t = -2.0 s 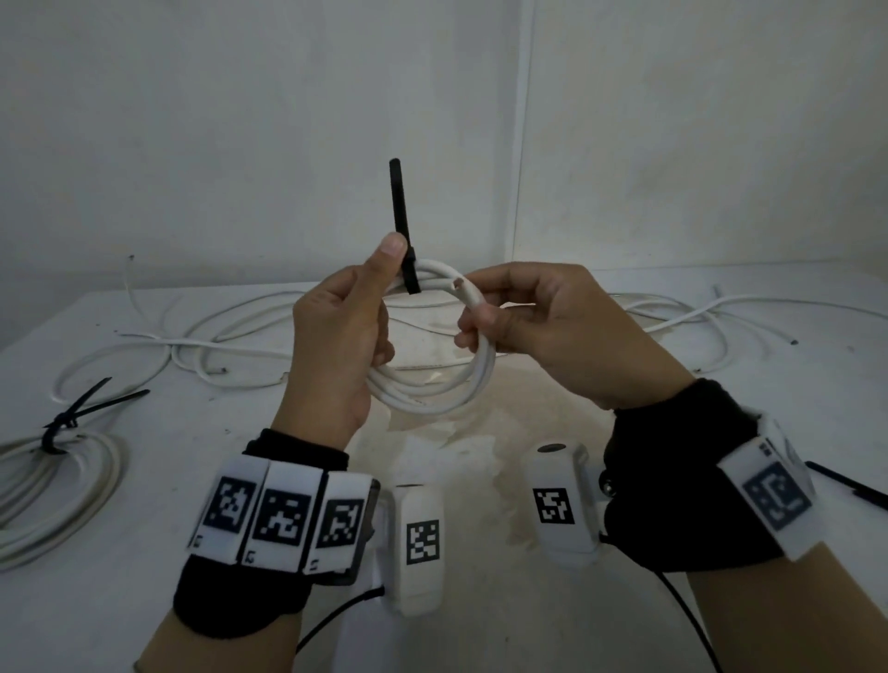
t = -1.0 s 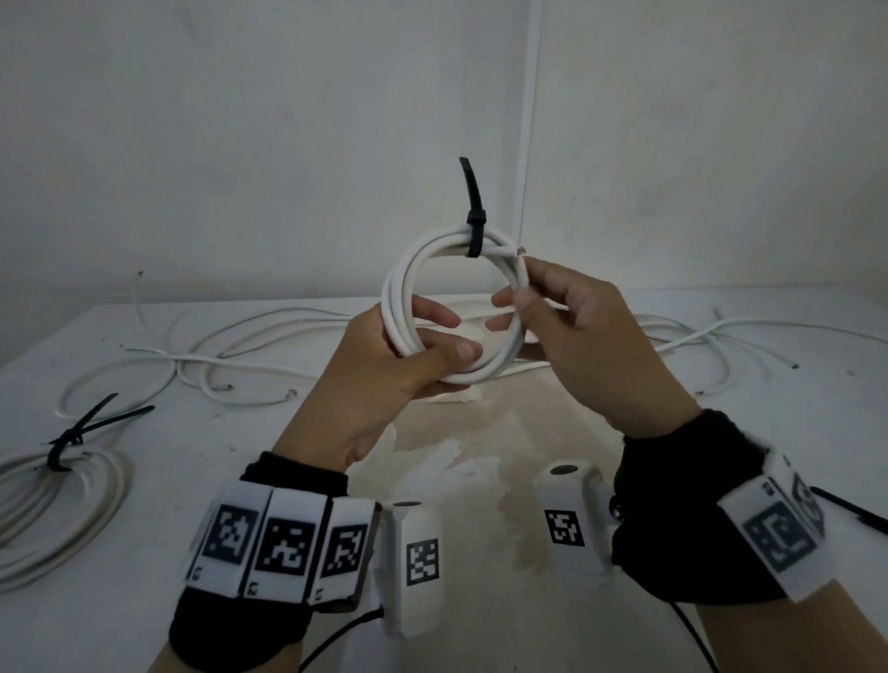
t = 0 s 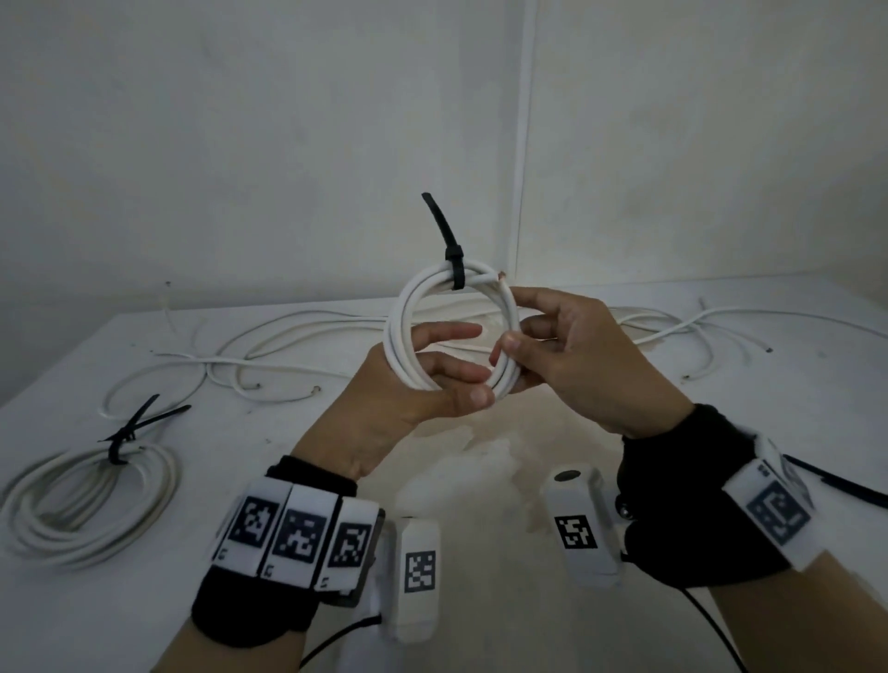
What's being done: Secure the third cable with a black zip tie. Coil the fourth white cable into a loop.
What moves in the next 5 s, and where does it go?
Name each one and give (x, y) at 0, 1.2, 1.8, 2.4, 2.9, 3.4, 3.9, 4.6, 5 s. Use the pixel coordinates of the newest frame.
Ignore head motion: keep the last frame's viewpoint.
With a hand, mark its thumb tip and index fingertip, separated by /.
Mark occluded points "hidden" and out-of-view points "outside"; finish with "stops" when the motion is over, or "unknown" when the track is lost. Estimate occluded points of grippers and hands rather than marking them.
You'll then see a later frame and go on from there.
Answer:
white cable coil with black zip tie: (452, 330) (413, 405) (252, 474) (132, 503) (141, 495) (101, 493) stops
long white cable: (663, 333) (663, 333) (663, 333) (663, 333) (663, 333) (306, 390) (295, 379) (405, 244) (415, 265)
left hand: (499, 411)/(487, 332) (368, 324)/(386, 374) (228, 389)/(254, 417) (131, 419)/(130, 460) (129, 427)/(105, 442) (228, 347)/(218, 347) (307, 376)/(308, 347) (264, 320)/(262, 327) (275, 293)/(280, 303)
right hand: (496, 331)/(485, 288) (454, 381)/(442, 344) (299, 438)/(314, 399) (326, 390)/(348, 375) (368, 392)/(388, 371) (353, 399)/(355, 379) (345, 392)/(353, 393) (475, 241)/(470, 254) (477, 281)/(472, 260)

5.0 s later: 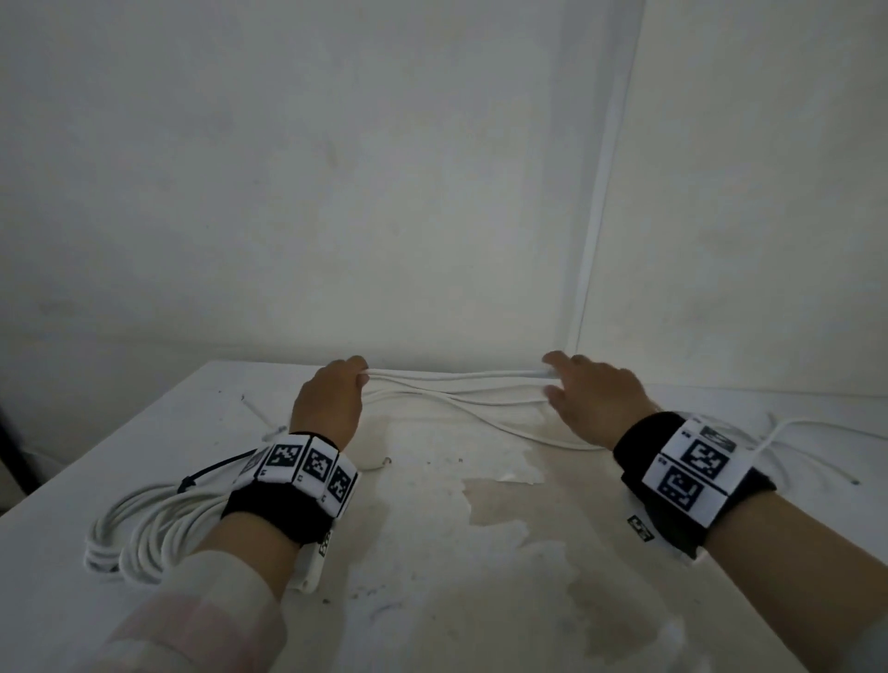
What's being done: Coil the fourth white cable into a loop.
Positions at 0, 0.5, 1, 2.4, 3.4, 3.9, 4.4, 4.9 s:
long white cable: (506, 373) (495, 330) (509, 341) (560, 455) (635, 491) (628, 491) (637, 487) (626, 487)
left hand: (361, 367)/(361, 375) (337, 367)/(346, 372) (286, 387)/(279, 402) (519, 387)/(524, 430) (542, 378)/(548, 423) (545, 378)/(546, 411) (496, 417)/(516, 411) (536, 410)/(529, 407)
right hand: (547, 379)/(541, 356) (552, 320)/(550, 326) (621, 318)/(619, 325) (567, 350)/(560, 372) (565, 374)/(568, 400) (561, 378)/(552, 393) (579, 374)/(575, 394) (578, 379)/(577, 398)

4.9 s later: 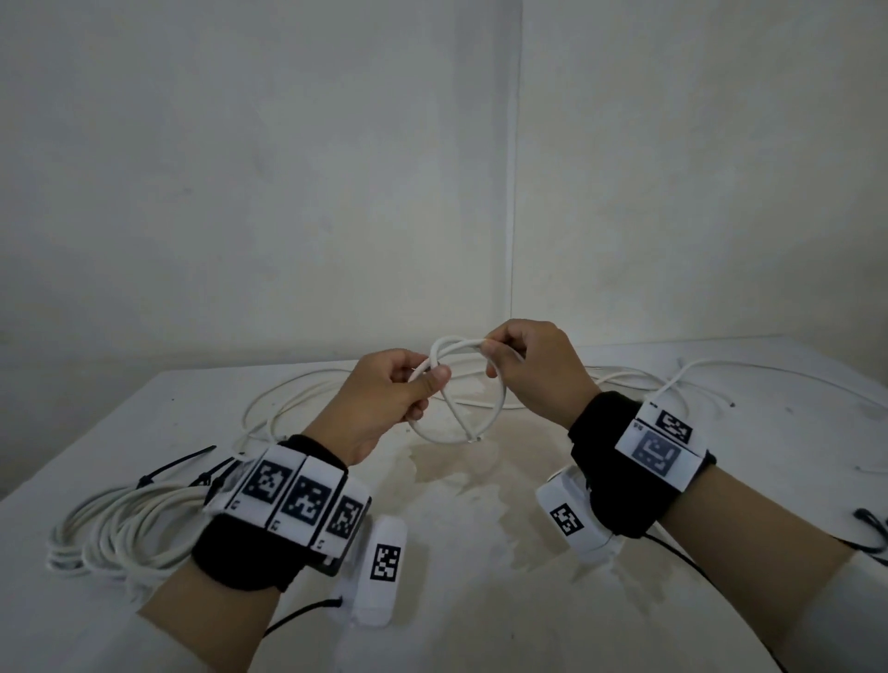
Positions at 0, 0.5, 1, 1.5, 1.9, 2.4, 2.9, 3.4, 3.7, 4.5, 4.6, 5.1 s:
long white cable: (457, 390) (449, 389) (460, 389) (462, 381) (452, 384) (443, 393) (408, 368) (340, 357) (357, 350) (423, 426) (424, 428) (421, 401)
left hand: (446, 367)/(440, 366) (413, 355)/(403, 363) (419, 347)/(440, 400) (419, 350)/(423, 393) (415, 360)/(416, 402) (406, 362)/(424, 397) (363, 342)/(373, 369) (286, 334)/(297, 358) (323, 319)/(328, 347) (419, 378)/(420, 408) (418, 377)/(419, 410) (397, 345)/(393, 381)
right hand: (482, 338)/(481, 354) (466, 349)/(473, 367) (490, 345)/(493, 361) (492, 335)/(494, 350) (491, 335)/(487, 348) (490, 349)/(488, 359) (498, 345)/(492, 353) (493, 356)/(501, 362) (484, 385)/(490, 395) (424, 374)/(440, 372) (437, 363)/(451, 368) (478, 322)/(476, 334)

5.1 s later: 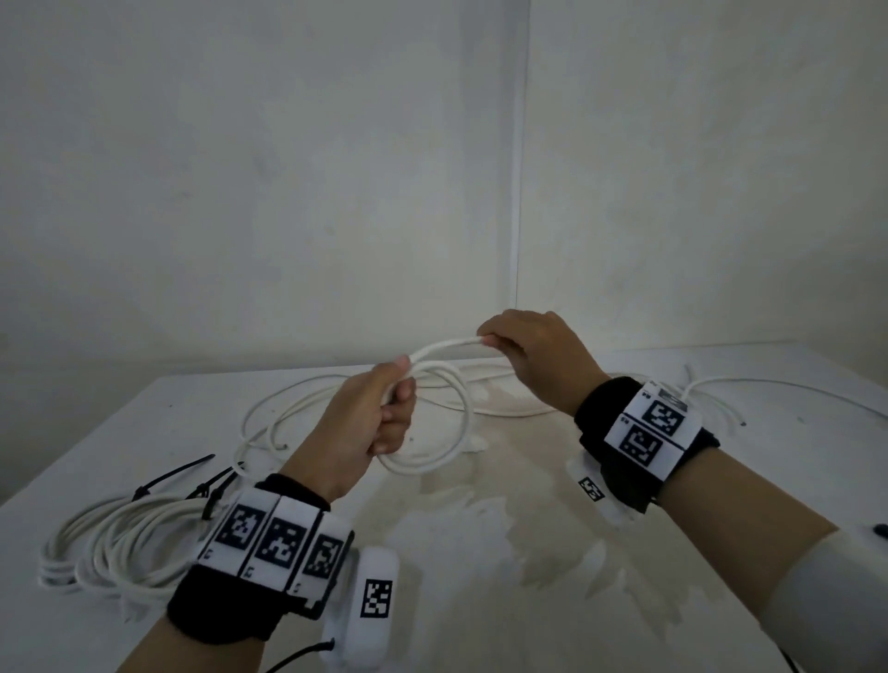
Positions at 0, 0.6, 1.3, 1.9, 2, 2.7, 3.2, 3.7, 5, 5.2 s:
long white cable: (427, 412) (329, 342) (409, 385) (451, 412) (449, 408) (450, 407) (455, 413) (461, 409) (346, 355) (372, 360)
left hand: (402, 355)/(399, 393) (270, 306)/(282, 334) (391, 349)/(404, 380) (415, 355)/(431, 407) (408, 350)/(426, 399) (410, 358)/(431, 398) (417, 359)/(430, 403) (422, 360)/(439, 404) (289, 324)/(310, 350) (325, 324)/(346, 356)
right hand: (486, 330)/(483, 342) (503, 390)/(489, 379) (425, 415)/(433, 425) (466, 349)/(460, 358) (470, 355)/(465, 377) (470, 357)/(470, 374) (484, 354)/(480, 377) (475, 381)/(485, 387) (480, 422)/(481, 428) (462, 444)/(467, 451)

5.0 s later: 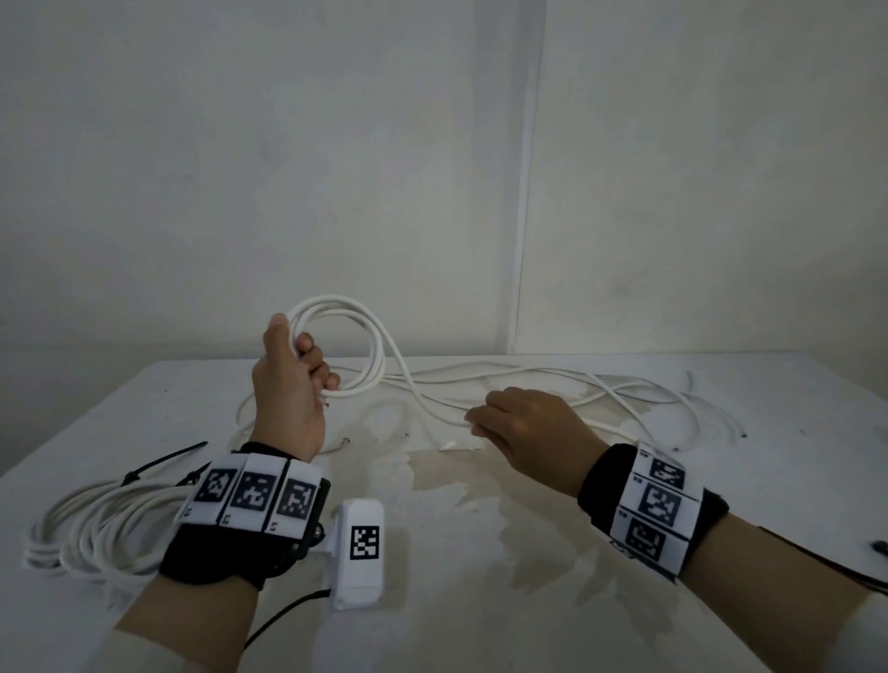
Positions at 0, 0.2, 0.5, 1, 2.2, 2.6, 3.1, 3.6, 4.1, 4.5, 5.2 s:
long white cable: (343, 347) (369, 353) (447, 367) (470, 445) (463, 462) (476, 455) (465, 434) (466, 432) (388, 384) (350, 351) (448, 386)
left hand: (285, 313)/(306, 340) (323, 315)/(342, 348) (417, 347)/(436, 389) (450, 383)/(452, 432) (448, 381)/(438, 438) (456, 376)/(449, 430) (448, 373)/(431, 422) (446, 373)/(431, 417) (339, 334)/(337, 378) (298, 310)/(308, 353) (426, 368)/(436, 412)
right hand: (477, 421)/(477, 426) (458, 443)/(462, 450) (434, 427)/(442, 438) (474, 373)/(486, 373) (479, 382)/(473, 394) (503, 344)/(503, 361) (482, 396)/(475, 406) (484, 386)/(488, 408) (552, 362)/(551, 368) (493, 423)/(491, 429) (418, 446)/(427, 440)

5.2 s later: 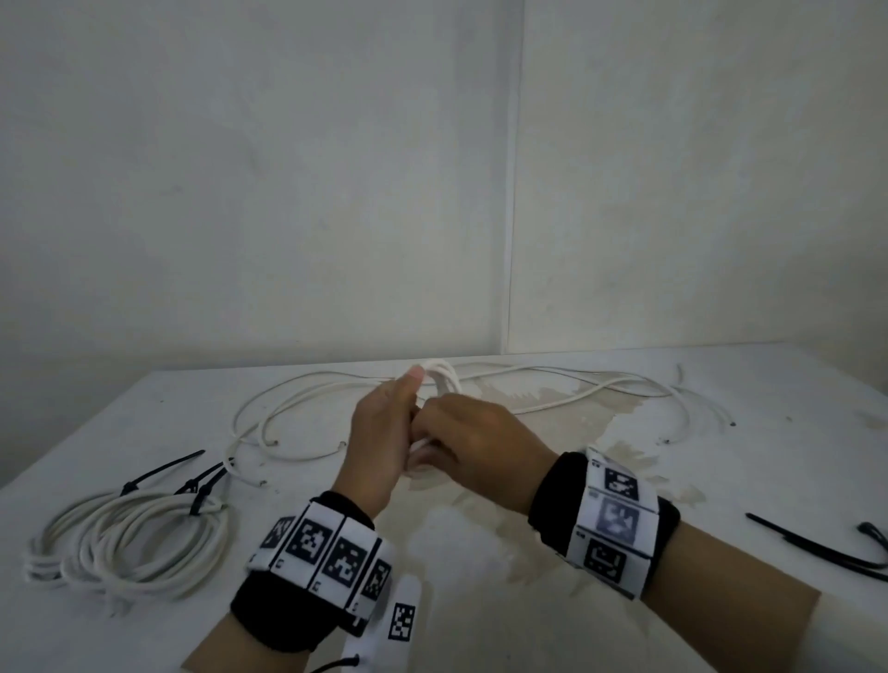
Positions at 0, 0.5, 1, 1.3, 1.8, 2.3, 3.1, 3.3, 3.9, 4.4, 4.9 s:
long white cable: (438, 386) (447, 479) (458, 461) (453, 455) (452, 447) (445, 451) (468, 450) (470, 444) (477, 452) (465, 437) (477, 475)
left hand: (417, 369)/(427, 411) (440, 403)/(440, 460) (439, 385)/(424, 441) (426, 378)/(411, 433) (421, 374)/(412, 429) (413, 380)/(414, 427) (429, 373)/(439, 430) (423, 365)/(435, 421) (424, 383)/(454, 435) (408, 378)/(433, 420) (469, 381)/(466, 439)
right hand: (411, 445)/(420, 440) (475, 360)/(476, 367) (486, 362)/(475, 357) (479, 375)/(460, 398) (457, 413)/(450, 417) (447, 448)/(444, 425) (469, 408)/(464, 395) (474, 398)/(460, 384) (475, 394)/(459, 392) (496, 369)/(473, 390) (471, 379)/(471, 409)

